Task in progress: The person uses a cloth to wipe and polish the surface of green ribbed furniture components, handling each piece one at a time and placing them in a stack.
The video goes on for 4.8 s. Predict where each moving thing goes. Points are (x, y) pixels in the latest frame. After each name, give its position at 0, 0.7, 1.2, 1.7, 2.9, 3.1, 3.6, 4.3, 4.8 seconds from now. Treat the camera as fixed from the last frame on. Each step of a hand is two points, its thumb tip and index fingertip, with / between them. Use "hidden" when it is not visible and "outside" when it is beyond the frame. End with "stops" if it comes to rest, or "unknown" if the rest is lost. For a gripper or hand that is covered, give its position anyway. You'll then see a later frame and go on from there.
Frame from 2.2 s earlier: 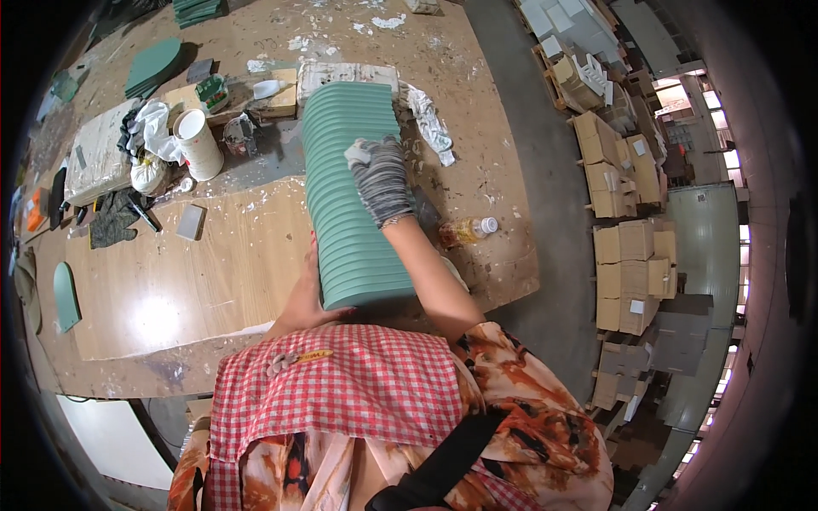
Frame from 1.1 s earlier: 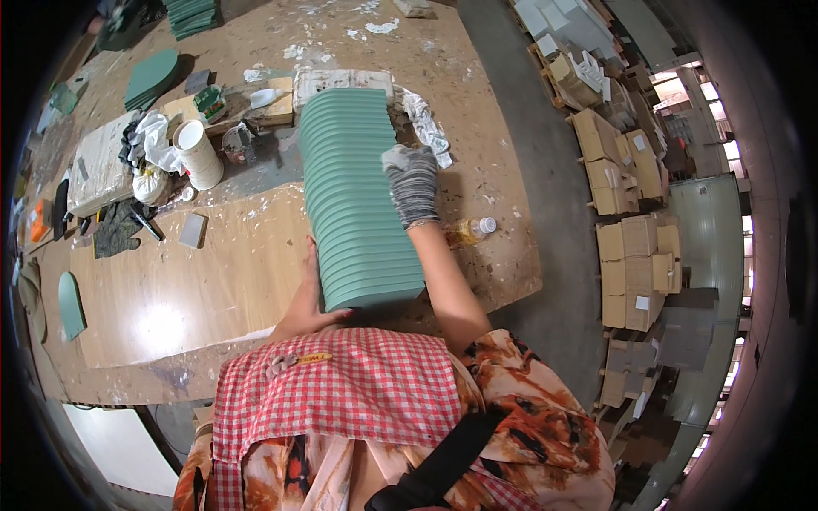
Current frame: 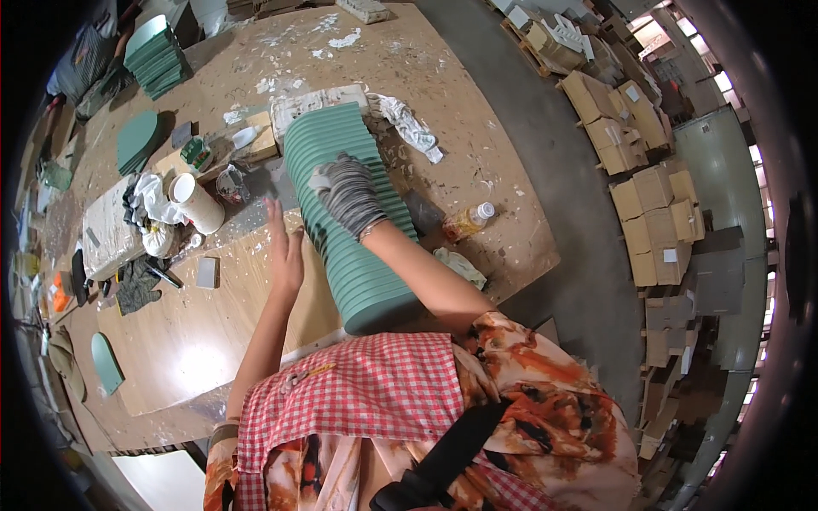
small grey-white wiping cloth: (318, 180) (365, 166) (387, 163) (394, 161) (311, 178) (299, 193) (361, 161) (358, 155) (296, 190)
left hand: (297, 227)/(276, 200) (302, 219)/(276, 193) (317, 257)/(304, 230) (319, 256)/(309, 228) unknown
right hand: (323, 190)/(323, 176) (363, 169)/(362, 160) (380, 170)/(385, 158) (389, 162)/(393, 159) (309, 185)/(309, 169) (300, 199)/(300, 187) (356, 169)/(359, 157) (353, 163)/(359, 148) (296, 197)/(298, 186)

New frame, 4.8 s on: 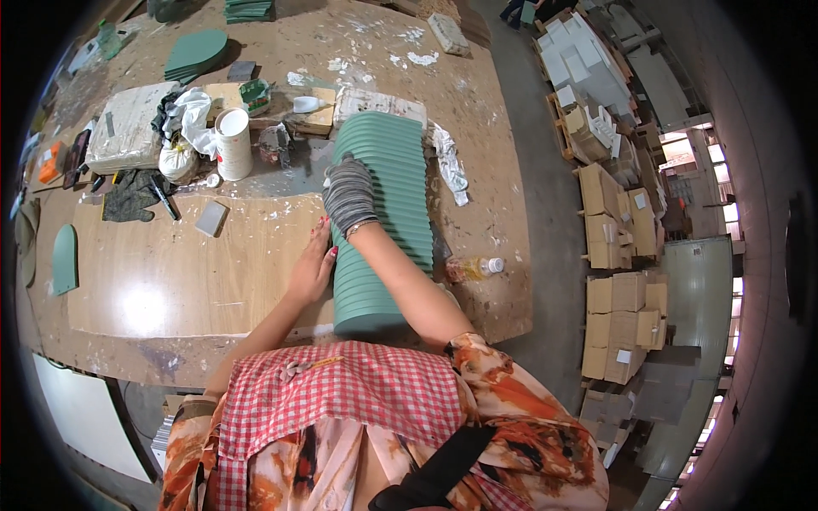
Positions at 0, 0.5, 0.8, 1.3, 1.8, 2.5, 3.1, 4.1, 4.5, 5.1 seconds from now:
small grey-white wiping cloth: (329, 178) (376, 164) (420, 175) (407, 172) (411, 173) (374, 163) (385, 162) (387, 164) (391, 162) (431, 174)
right hand: (327, 184)/(332, 174) (371, 175)/(378, 161) (409, 178)/(418, 169) (405, 177)/(411, 165) (404, 177)/(410, 170) (371, 167)/(375, 162) (380, 164)/(388, 155) (378, 169)/(381, 162) (388, 165)/(397, 157) (425, 172)/(431, 169)

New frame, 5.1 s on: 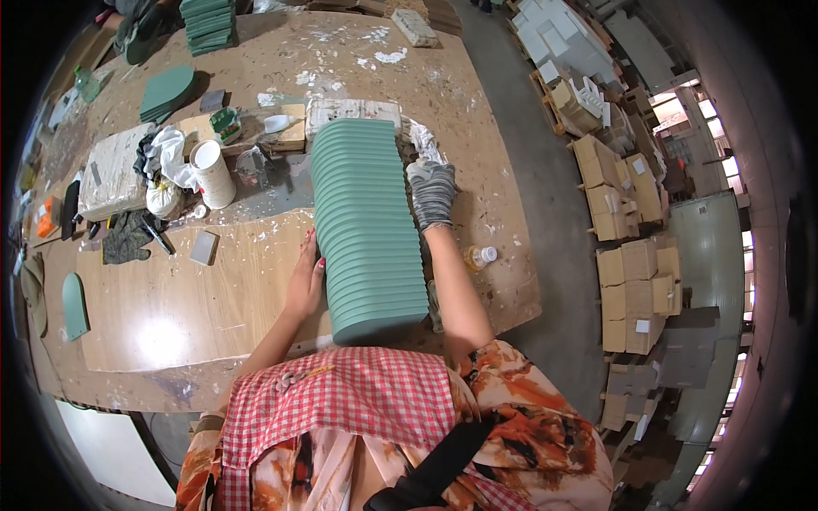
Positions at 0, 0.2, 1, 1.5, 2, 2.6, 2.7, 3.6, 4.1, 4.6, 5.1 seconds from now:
small grey-white wiping cloth: (415, 170) (407, 166) (307, 169) (337, 163) (416, 162) (416, 168) (420, 165) (411, 168) (408, 158) (372, 154) (310, 164)
right hand: (409, 168)/(415, 164) (403, 162)/(412, 153) (314, 182)/(317, 168) (336, 169)/(340, 161) (410, 161)/(415, 157) (407, 163)/(412, 160) (417, 159)/(418, 158) (404, 169)/(416, 163) (402, 158)/(416, 151) (371, 161)/(385, 146) (316, 179)/(320, 171)

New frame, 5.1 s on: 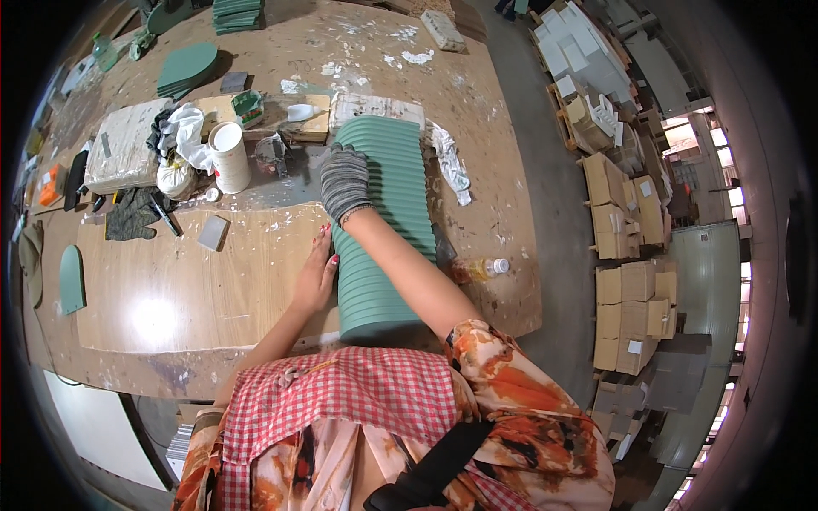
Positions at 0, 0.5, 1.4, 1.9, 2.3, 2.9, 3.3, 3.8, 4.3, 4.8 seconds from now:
small grey-white wiping cloth: (325, 158) (389, 153) (401, 156) (418, 163) (415, 164) (390, 149) (340, 151) (342, 147) (408, 153) (342, 147)
right hand: (330, 174)/(333, 167) (384, 161)/(398, 146) (394, 163)/(410, 151) (412, 162)/(419, 157) (407, 165)/(416, 158) (386, 156)/(398, 141) (340, 156)/(349, 141) (339, 159)/(349, 141) (402, 160)/(417, 149) (343, 157)/(353, 140)

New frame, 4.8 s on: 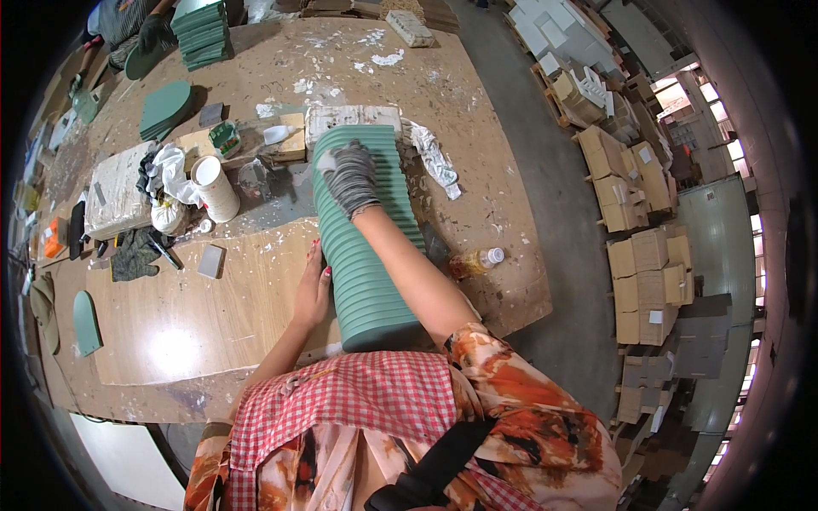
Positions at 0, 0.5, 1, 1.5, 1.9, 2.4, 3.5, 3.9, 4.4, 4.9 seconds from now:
small grey-white wiping cloth: (326, 161) (383, 157) (415, 165) (411, 160) (411, 157) (379, 154) (319, 160) (396, 151) (326, 154) (399, 153)
right hand: (328, 170)/(336, 152) (378, 165)/(390, 150) (410, 174)/(418, 166) (404, 166)/(420, 153) (404, 164)/(418, 151) (373, 161)/(388, 147) (322, 166)/(328, 161) (390, 156)/(407, 150) (326, 161)/(342, 147) (393, 157)/(411, 150)

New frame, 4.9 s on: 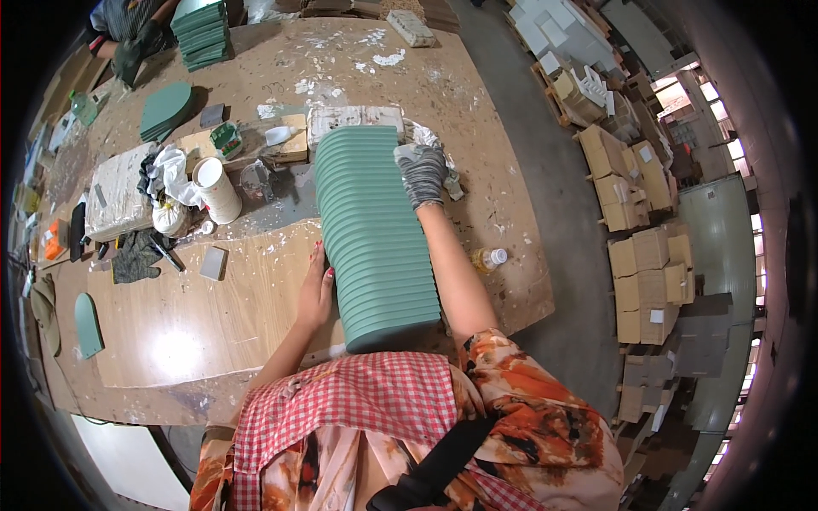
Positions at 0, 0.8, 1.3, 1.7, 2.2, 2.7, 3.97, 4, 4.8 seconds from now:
small grey-white wiping cloth: (403, 153) (333, 149) (355, 146) (385, 143) (384, 144) (392, 144) (393, 145) (396, 144) (356, 149)
right hand: (397, 157)/(414, 150) (331, 158)/(345, 144) (346, 153)/(362, 142) (375, 153)/(392, 144) (380, 149)/(391, 146) (389, 152)/(393, 136) (396, 141)/(401, 138) (397, 141)/(402, 138) (356, 157)/(358, 156)

